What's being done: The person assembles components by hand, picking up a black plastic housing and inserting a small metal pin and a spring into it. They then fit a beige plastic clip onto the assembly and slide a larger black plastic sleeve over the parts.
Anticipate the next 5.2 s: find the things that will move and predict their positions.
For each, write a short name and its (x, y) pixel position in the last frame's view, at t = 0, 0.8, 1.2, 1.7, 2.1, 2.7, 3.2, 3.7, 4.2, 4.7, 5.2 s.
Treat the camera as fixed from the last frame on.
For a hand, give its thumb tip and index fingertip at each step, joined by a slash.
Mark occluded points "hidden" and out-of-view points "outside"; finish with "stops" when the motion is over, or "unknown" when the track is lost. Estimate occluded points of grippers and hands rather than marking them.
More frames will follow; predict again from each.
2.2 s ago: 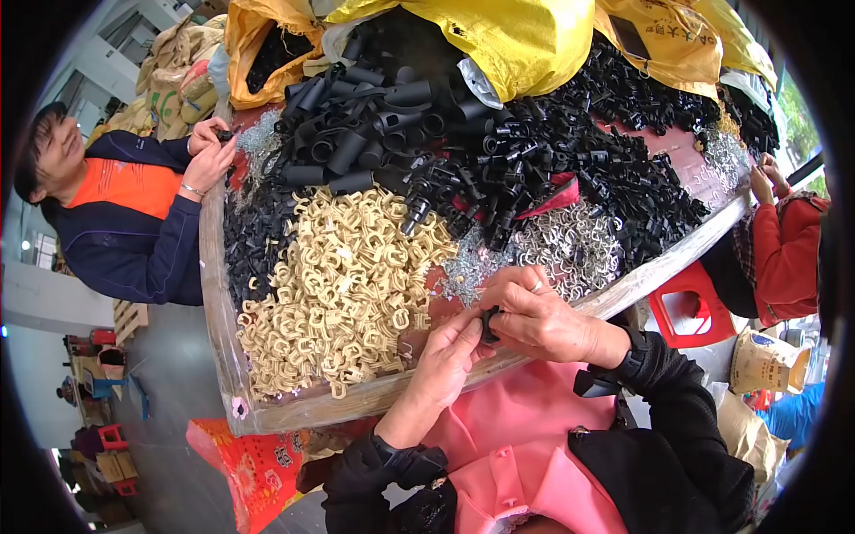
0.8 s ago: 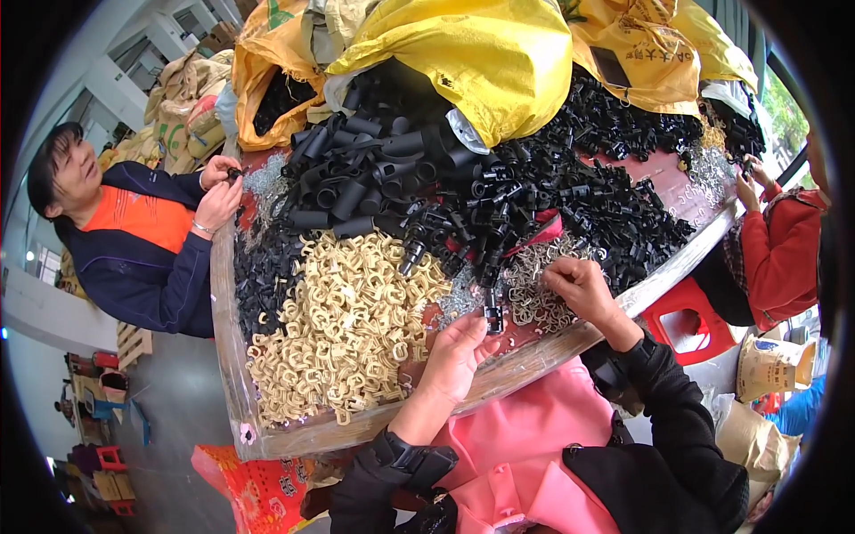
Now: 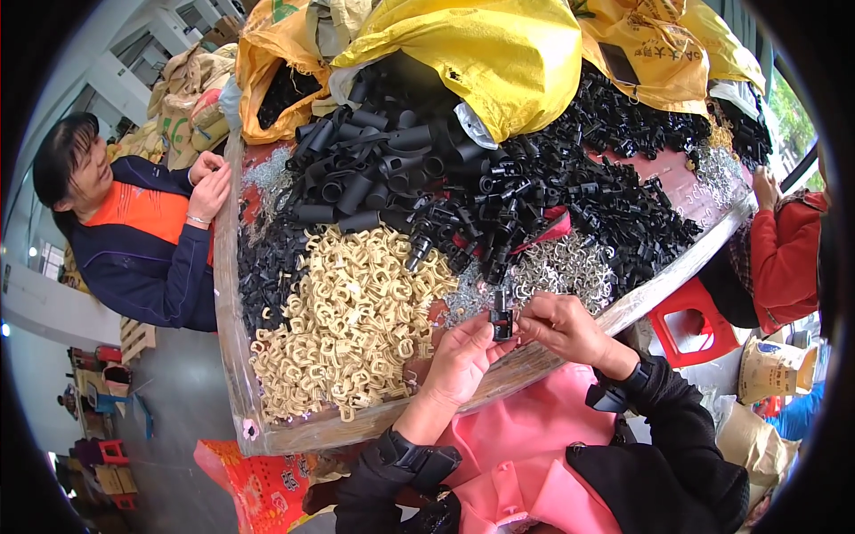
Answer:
black plastic housing: (501, 319) (501, 322) (496, 327) (427, 324) (477, 325) (470, 329) (423, 349) (464, 317) (505, 302) (513, 314) (520, 315)
beige plastic clip: hidden hidden hidden hidden (496, 325) (468, 333) (427, 361) (469, 329) (508, 315) (506, 324) (514, 324)
left hand: (485, 327)/(501, 314) (489, 336)/(501, 320) (488, 343)/(498, 330) (427, 343)/(425, 325) (471, 339)/(474, 322) (461, 346)/(472, 331) (421, 362)/(428, 352) (465, 330)/(469, 323) (505, 322)/(508, 306) (513, 330)/(521, 317) (510, 328)/(518, 312)
right hand: (522, 323)/(526, 320) (517, 341)/(521, 331) (514, 347)/(516, 337) (479, 318)/(476, 312) (507, 319)/(502, 322) (472, 335)/(480, 328) (529, 275)/(523, 263) (554, 255)/(553, 256) (524, 311)/(521, 312) (521, 323)/(524, 319) (523, 329)/(529, 319)

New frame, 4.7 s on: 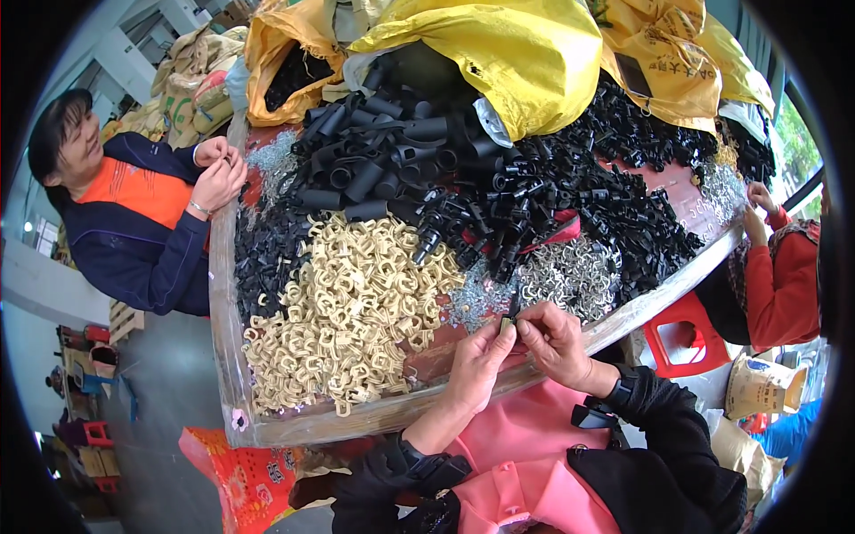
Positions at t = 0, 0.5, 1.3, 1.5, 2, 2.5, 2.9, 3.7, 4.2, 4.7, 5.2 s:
black plastic housing: (513, 314) (520, 315) (507, 327) (509, 341) (518, 352) (509, 350) (497, 349) (510, 359) (513, 377) hidden hidden
black plastic sleeve: hidden hidden hidden hidden hidden hidden hidden (568, 336) (541, 375) (559, 390) (660, 389)
beige plastic clip: (506, 324) (514, 324) (495, 334) hidden hidden hidden hidden (498, 361) hidden hidden hidden
left hand: (513, 330)/(521, 317) (510, 329)/(518, 312) (496, 342)/(506, 328) (495, 349)/(508, 336) (507, 358)/(520, 341) (499, 361)/(508, 340) (484, 358)/(490, 342) (500, 368)/(503, 347) (520, 378)/(520, 364) (535, 371)/(525, 340) (543, 308)/(526, 277)
right hand: (521, 323)/(524, 319) (523, 329)/(530, 320) (540, 225)/(541, 216) (518, 199)/(519, 187) (523, 367)/(511, 346) (532, 285)/(531, 266) (527, 199)/(529, 185) (561, 367)/(544, 329) (538, 395)/(523, 361) (545, 419)/(521, 370) (655, 387)/(661, 367)

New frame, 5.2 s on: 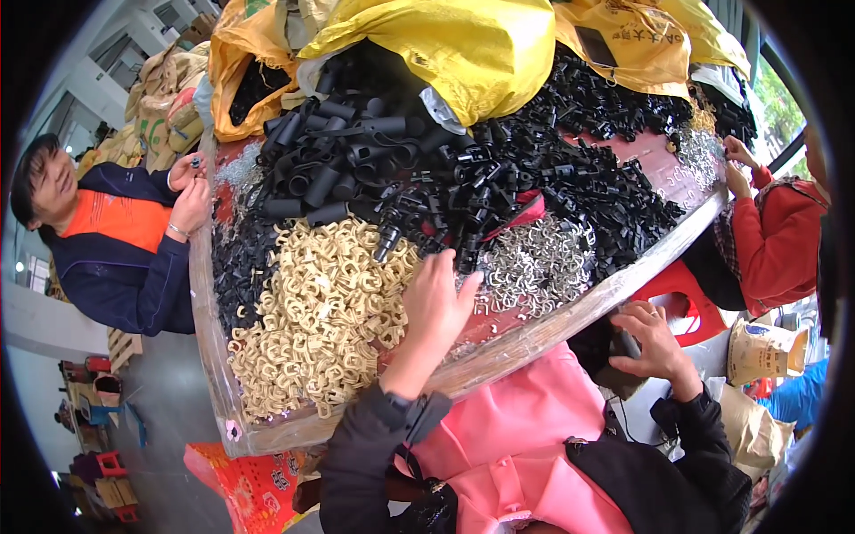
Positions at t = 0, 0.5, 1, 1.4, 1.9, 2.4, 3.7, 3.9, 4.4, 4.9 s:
black plastic housing: hidden (413, 289) (440, 326) (466, 332) (473, 339) (476, 339) (487, 343) (474, 335) (467, 331) (467, 333)
left hand: (476, 278)/(451, 250) (426, 303)/(425, 291) (432, 335)/(443, 316) (453, 341)/(465, 325) (467, 351)/(478, 337) (461, 348)/(479, 338) (474, 352)/(488, 338) (468, 349)/(479, 332) (453, 345)/(467, 326) (456, 352)/(468, 331)
right hand: (622, 342)/(623, 320) (477, 329)/(484, 316) (471, 323)/(478, 311) (481, 347)/(479, 337) (483, 356)/(483, 349) (553, 280)/(552, 270) (545, 260)/(543, 253) (538, 253)/(542, 250) (496, 314)/(495, 316) (490, 324)/(491, 325)

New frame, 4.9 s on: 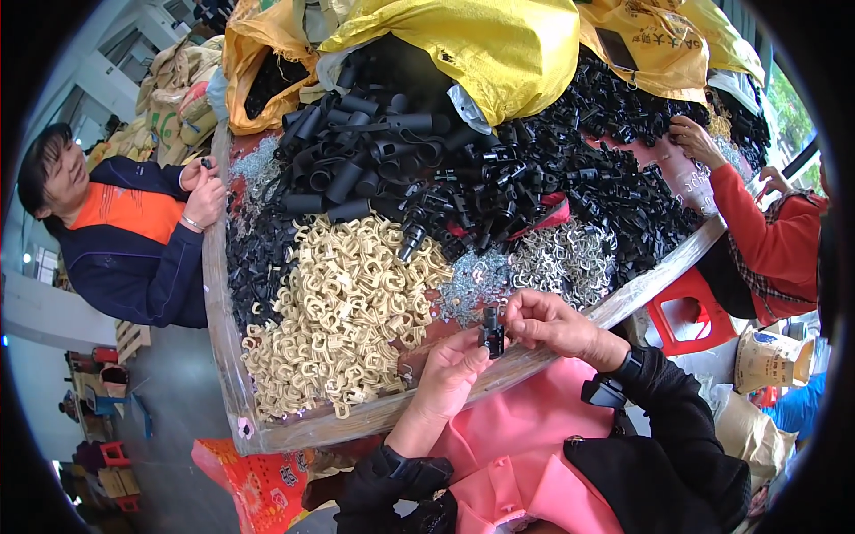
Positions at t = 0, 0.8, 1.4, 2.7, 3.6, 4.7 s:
black plastic housing: (492, 334) (495, 337) (384, 349) (457, 341) (442, 329) (470, 334)
beige plastic clip: hidden hidden hidden (481, 350) (448, 338) (472, 344)
left hand: (481, 353)/(492, 331) (484, 352)/(495, 332) (394, 362)/(379, 340) (450, 359)/(447, 334) (450, 343)/(440, 324) (471, 350)/(474, 333)
right hand: (515, 325)/(516, 326) (512, 349)/(513, 341) (451, 350)/(437, 339) (492, 347)/(485, 345) (608, 255)/(612, 245) (486, 354)/(479, 334)

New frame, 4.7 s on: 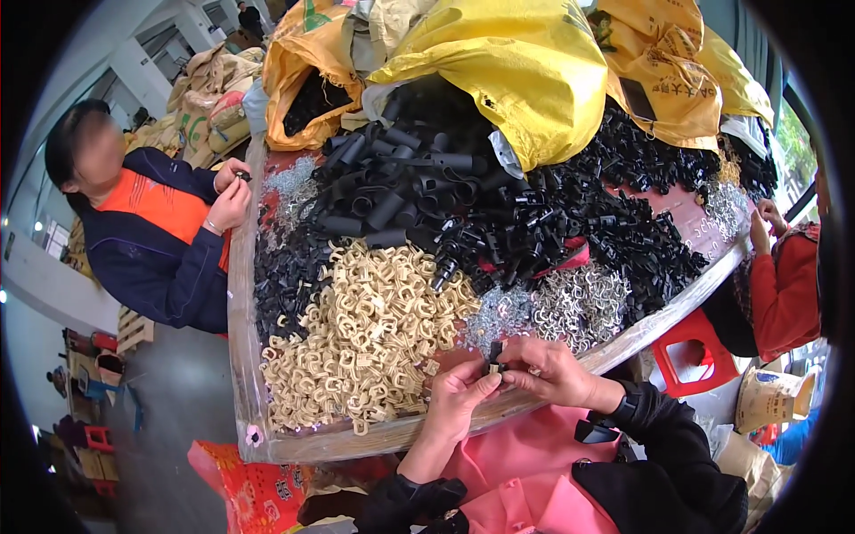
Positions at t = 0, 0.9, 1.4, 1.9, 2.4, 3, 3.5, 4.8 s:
black plastic housing: (494, 360) (504, 372) (460, 368) (446, 360) (501, 378) (498, 396) (490, 392) hidden
black plastic sleeve: hidden hidden hidden (467, 198) (536, 371) (527, 393) (518, 391) (570, 401)
left hand: (494, 375)/(496, 360) (496, 377)/(504, 363) (456, 378)/(461, 359) (436, 370)/(442, 353) (495, 383)/(498, 366) (502, 397)/(506, 383) (502, 398)/(493, 364) (566, 358)/(570, 332)
right hand: (509, 379)/(503, 360) (502, 395)/(506, 368) (465, 204)/(462, 187) (470, 215)/(462, 186) (535, 390)/(518, 350) (522, 413)/(513, 384) (513, 417)/(505, 376) (565, 436)/(551, 400)

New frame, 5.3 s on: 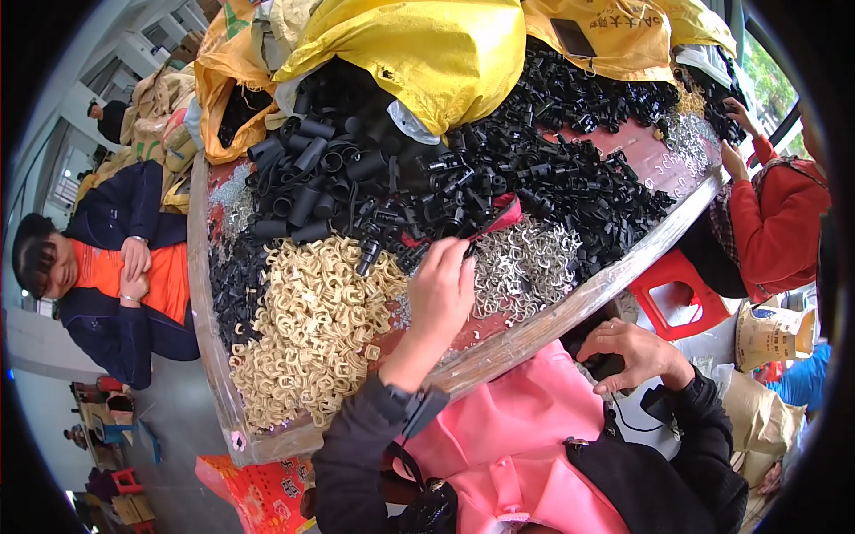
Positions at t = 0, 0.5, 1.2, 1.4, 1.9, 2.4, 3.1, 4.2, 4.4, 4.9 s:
black plastic housing: hidden hidden (404, 319) (426, 343) (437, 350) (450, 334) (464, 342) (453, 330) (441, 325) (447, 334)
red fabric strip: (504, 216) (460, 221) (380, 315) stops
left hand: (472, 260)/(468, 241) (423, 243)/(426, 232) (411, 326)/(417, 317) (448, 340)/(441, 331) (457, 344)/(448, 338) (439, 343)/(450, 322) (455, 351)/(469, 338) (439, 344)/(453, 327) (431, 342)/(443, 325) (438, 347)/(444, 327)
right hand: (592, 391)/(579, 356) (504, 342)/(499, 327) (457, 311)/(462, 306) (454, 326)/(458, 331) (462, 336)/(463, 341) (469, 349)/(466, 337) (473, 359)/(470, 352) (477, 332)/(472, 335) (478, 323)/(477, 325) (473, 332)/(476, 334)

